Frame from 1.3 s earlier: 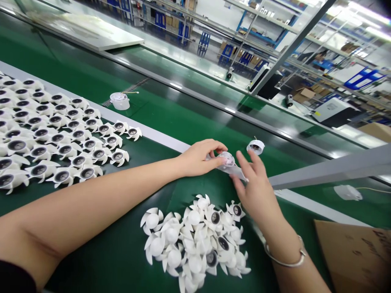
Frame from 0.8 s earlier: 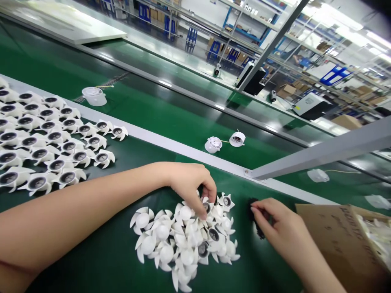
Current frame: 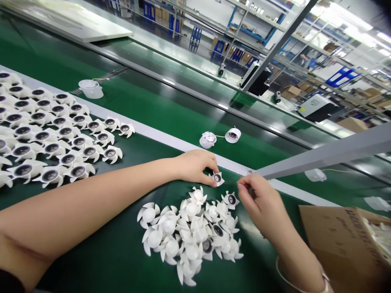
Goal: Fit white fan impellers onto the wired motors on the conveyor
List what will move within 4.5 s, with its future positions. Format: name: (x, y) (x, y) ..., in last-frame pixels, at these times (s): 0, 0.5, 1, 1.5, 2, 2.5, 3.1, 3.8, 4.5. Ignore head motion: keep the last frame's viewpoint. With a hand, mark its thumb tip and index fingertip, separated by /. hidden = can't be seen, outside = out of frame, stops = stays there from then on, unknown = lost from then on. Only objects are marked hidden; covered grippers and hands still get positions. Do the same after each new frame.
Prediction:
white wired motor housing: (233, 135) (233, 135) (233, 135) (211, 133) (221, 174) (217, 176) (195, 125) stops
white fan impeller: (197, 196) (197, 196) (197, 196) (197, 196) (197, 196) (197, 196) (198, 197) (216, 172) (216, 179)
left hand: (216, 187)/(218, 176) (215, 185)/(217, 177) (215, 187)/(218, 176) (215, 187)/(217, 175) (227, 161)/(214, 164) (222, 174)/(215, 168) (206, 202)/(207, 195) (215, 175)/(226, 174) (213, 188)/(225, 169)
right hand: (240, 186)/(239, 190) (220, 178)/(219, 182) (234, 163)/(232, 158) (211, 129)/(214, 132) (223, 183)/(227, 179) (220, 186)/(220, 182) (258, 201)/(256, 203) (254, 204)/(258, 213) (223, 181)/(222, 184)

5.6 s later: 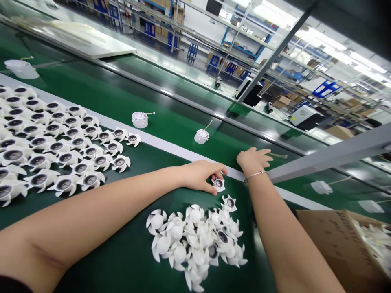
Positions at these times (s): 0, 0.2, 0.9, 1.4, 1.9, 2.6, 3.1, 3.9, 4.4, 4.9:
white wired motor housing: (266, 169) (257, 172) (224, 182) (234, 177) (219, 144) stops
white wired motor housing: (321, 187) (321, 187) (321, 187) (321, 187) (321, 187) (321, 187) (321, 187) hidden hidden (278, 167)
white fan impeller: (230, 203) (230, 203) (230, 203) (230, 203) (228, 199) (227, 196) (225, 196) stops
left hand: (215, 196)/(226, 177) (216, 198)/(227, 177) (227, 180)/(223, 174) (226, 177)/(220, 173) (218, 190)/(233, 202) (219, 195)/(233, 200) (223, 204)/(229, 198) (220, 202)/(237, 180) (219, 203)/(234, 182) (218, 201)/(232, 181)
right hand: (242, 152)/(249, 150) (241, 149)/(243, 149) (225, 187)/(223, 184) (233, 184)/(233, 176) (257, 214)/(254, 219) (261, 218)/(264, 230) (252, 210)/(253, 215) (231, 202)/(228, 207) (290, 184)/(301, 179) (274, 171)/(276, 171)

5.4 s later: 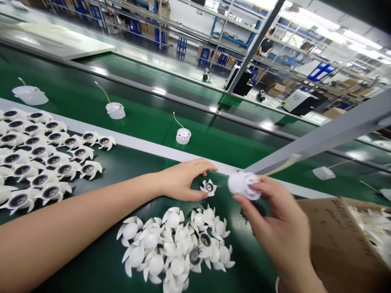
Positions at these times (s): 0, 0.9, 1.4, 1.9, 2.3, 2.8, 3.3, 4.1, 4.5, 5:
white wired motor housing: (244, 185) (208, 187) (218, 149) stops
white fan impeller: (208, 214) (208, 214) (208, 214) (213, 205) (195, 190) (201, 191) (203, 192) (204, 191) stops
left hand: (206, 196)/(218, 172) (209, 177)/(207, 172) (210, 222)/(228, 221) (212, 200)/(222, 195) (210, 190)/(212, 182) (196, 197)/(222, 178) (198, 198)/(223, 163) (201, 200)/(220, 171) (202, 200)/(217, 179) (203, 198)/(220, 174)
right hand: (245, 197)/(256, 187) (210, 193)/(206, 189) (247, 204)/(242, 205) (247, 213)/(243, 220) (244, 208)/(247, 220) (228, 198)/(226, 203) (210, 193)/(207, 194) (279, 175)/(277, 177) (274, 166)/(281, 162) (273, 161)/(275, 159)

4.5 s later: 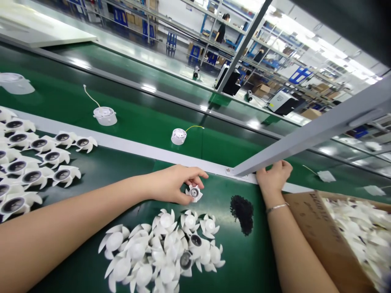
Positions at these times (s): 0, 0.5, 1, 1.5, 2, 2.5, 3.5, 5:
white wired motor housing: hidden hidden (220, 188) (188, 188) (180, 190) (175, 199) (203, 104) (203, 104)
white fan impeller: (190, 221) (190, 221) (190, 221) (190, 221) (190, 221) (190, 221) (195, 197) (193, 196)
left hand: (192, 202)/(207, 180) (193, 199)/(209, 175) (201, 168)/(200, 161) (201, 172)/(201, 171) (199, 181)/(202, 175) (199, 180)/(194, 173) (199, 192)/(197, 196) (191, 217)/(194, 192)
right hand: (260, 164)/(266, 160) (260, 159)/(261, 157) (216, 203)/(219, 193) (201, 197)/(199, 190) (198, 196)/(195, 190) (199, 195)/(195, 187) (234, 208)/(235, 218) (261, 179)/(253, 184)

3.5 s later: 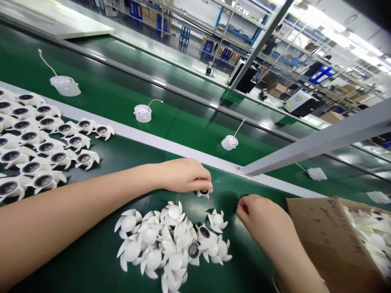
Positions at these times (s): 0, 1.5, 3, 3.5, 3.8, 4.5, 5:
white wired motor housing: (316, 173) (316, 173) (316, 173) (316, 173) (316, 173) (297, 157) (310, 159)
white fan impeller: (204, 190) (202, 190) (200, 187) (200, 185) (200, 183) (200, 186) (201, 187)
left hand: (210, 186)/(207, 189) (200, 209)/(204, 186) (198, 207)/(202, 184) (202, 202)/(203, 185) (207, 198)/(204, 186) (203, 205)/(203, 185) (205, 208)/(204, 185)
right hand: (243, 206)/(244, 216) (276, 178)/(266, 183) (260, 173)/(252, 175) (260, 174)/(252, 175) (273, 163)/(280, 159) (275, 152)/(300, 157) (279, 152)/(297, 150)

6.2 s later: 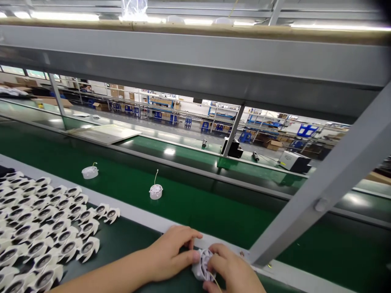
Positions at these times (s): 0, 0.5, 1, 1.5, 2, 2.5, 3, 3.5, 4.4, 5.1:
white wired motor housing: (204, 265) (195, 261) (193, 262) (195, 262) (195, 266) (215, 235) (220, 215) stops
white fan impeller: hidden hidden hidden hidden hidden hidden hidden (184, 274) (189, 264) (189, 264)
left hand: (198, 259)/(202, 240) (196, 240)/(198, 248) (198, 245)/(195, 257) (198, 246)/(197, 255) (197, 248)/(198, 256) outside/(192, 256) unknown
right hand: (214, 285)/(207, 274) (203, 275)/(192, 257) (200, 273)/(191, 260) (199, 278)/(189, 261) (201, 279)/(188, 266) (228, 260)/(219, 229) outside/(233, 276) outside/(234, 280) outside outside

